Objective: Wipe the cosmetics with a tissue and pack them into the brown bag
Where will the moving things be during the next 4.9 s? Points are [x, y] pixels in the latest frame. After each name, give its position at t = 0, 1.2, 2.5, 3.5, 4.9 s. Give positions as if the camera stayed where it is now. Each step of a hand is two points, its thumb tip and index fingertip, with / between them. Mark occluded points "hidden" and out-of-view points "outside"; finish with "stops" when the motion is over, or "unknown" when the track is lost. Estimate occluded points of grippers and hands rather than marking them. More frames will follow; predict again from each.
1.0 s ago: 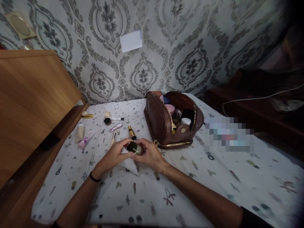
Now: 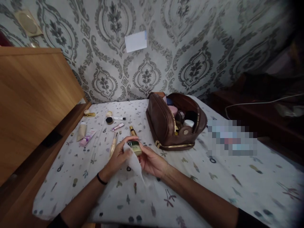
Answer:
green jar with dark lid: [135, 148] [133, 150] [181, 112] [175, 116] [179, 116]
white tissue: [134, 163] [137, 164] [143, 163] [145, 166] [122, 143]
left hand: [134, 149]/[138, 140] [129, 150]/[134, 146] [143, 150]/[141, 148] [145, 154]/[146, 155] [117, 129]/[121, 137]
right hand: [138, 143]/[134, 146] [136, 155]/[131, 151] [182, 117]/[178, 110] [177, 119]/[174, 110] [127, 143]/[123, 140]

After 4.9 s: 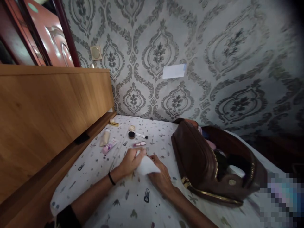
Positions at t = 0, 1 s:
white tissue: [145, 166] [119, 132]
beige tube with white cap: [105, 137] [120, 135]
left hand: [144, 149]/[145, 158] [124, 130]/[118, 124]
right hand: [147, 166]/[144, 162] [147, 163]/[146, 154]

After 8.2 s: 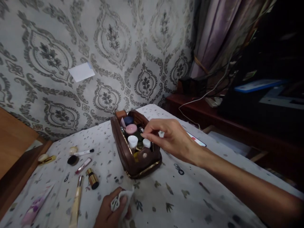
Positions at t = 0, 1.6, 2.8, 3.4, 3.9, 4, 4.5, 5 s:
white tissue: hidden hidden [55, 166] [52, 161] [75, 187] [75, 196] [81, 209] [79, 206]
shiny gold tube: [48, 160] [48, 160] [48, 160] [48, 177] [63, 212] [70, 206] [87, 222] [90, 212]
right hand: [142, 133]/[146, 140] [93, 183]/[98, 184] [94, 185]/[96, 187] [95, 186]/[95, 188] [70, 207]/[77, 207] [76, 212]/[86, 212] [88, 226]/[91, 211] [99, 196]/[99, 196]

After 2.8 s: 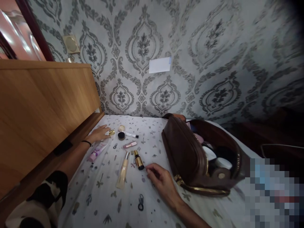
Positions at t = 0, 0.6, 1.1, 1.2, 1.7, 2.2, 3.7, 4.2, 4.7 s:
white tissue: [107, 132] [110, 129] [141, 161] [141, 169] [140, 181] [137, 177] [154, 207] [151, 201] [150, 198]
shiny gold tube: [112, 133] [108, 139] [149, 177] [152, 175] [155, 196] [153, 188] [148, 175] [150, 173] [157, 177]
left hand: [109, 136]/[111, 130] [112, 131]/[113, 129] [147, 154]/[143, 160] [148, 156]/[145, 164] [153, 175]/[148, 176] [147, 174]/[144, 172] [153, 177]/[158, 182] [152, 174]/[152, 170] [150, 165]/[151, 167]
right hand: [146, 169]/[144, 170] [146, 170]/[143, 171] [147, 176]/[139, 178] [148, 183]/[146, 187] [153, 202]/[151, 190] [169, 184]/[153, 181] [160, 192]/[156, 184] [174, 195]/[164, 183] [191, 192]/[178, 189]

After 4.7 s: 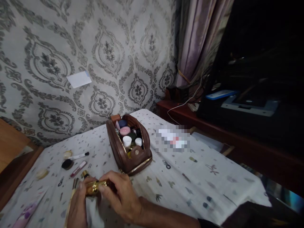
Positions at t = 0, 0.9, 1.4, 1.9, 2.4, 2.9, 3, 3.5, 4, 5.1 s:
white tissue: [90, 212] hidden hidden hidden hidden hidden hidden [87, 204] hidden outside
shiny gold tube: [94, 187] [129, 130] [120, 135] [121, 134] stops
dark bottle with gold label and cap: [86, 175] [86, 175] [86, 175] [86, 175] [86, 175] [86, 175] [86, 175] [86, 175] hidden [97, 209]
left hand: [82, 182]/[93, 179] [120, 156]/[130, 143] [117, 157]/[131, 145] [119, 156]/[131, 144] [119, 153]/[131, 144] [120, 153]/[130, 143] [116, 156]/[126, 146] [81, 179]/[87, 172] [97, 175]/[93, 170] [88, 190]/[97, 195]
right hand: [99, 186]/[98, 189] [134, 121]/[133, 122] [124, 131]/[123, 130] [127, 132]/[124, 135] [128, 131]/[126, 134] [132, 131]/[129, 134] [133, 131]/[130, 136] [115, 196]/[126, 205] [94, 197]/[96, 193] [89, 226]/[88, 215]

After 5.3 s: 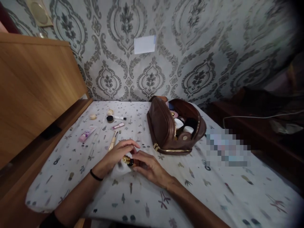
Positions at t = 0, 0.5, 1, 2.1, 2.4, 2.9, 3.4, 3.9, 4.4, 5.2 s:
white tissue: [122, 168] [142, 172] [137, 171] [131, 154] [126, 153] [126, 151] [135, 152] [131, 158] [131, 155] [173, 139]
dark bottle with gold label and cap: [128, 161] [141, 146] [139, 150] [135, 158] [137, 153] [137, 152] [143, 151] [136, 154] [140, 153] [191, 136]
left hand: [135, 145]/[140, 148] [149, 162]/[141, 137] [142, 157]/[144, 144] [137, 167]/[139, 154] [129, 146]/[132, 136] [131, 144]/[129, 140] [136, 151]/[134, 150] [134, 143]/[129, 146] [138, 157]/[136, 147] [179, 144]/[171, 136]
right hand: [133, 167]/[128, 159] [140, 151]/[141, 144] [149, 142]/[145, 143] [137, 158]/[138, 159] [141, 152]/[141, 152] [141, 151]/[142, 150] [140, 151]/[142, 151] [142, 151]/[143, 151] [145, 151]/[142, 150] [228, 126]/[220, 135]

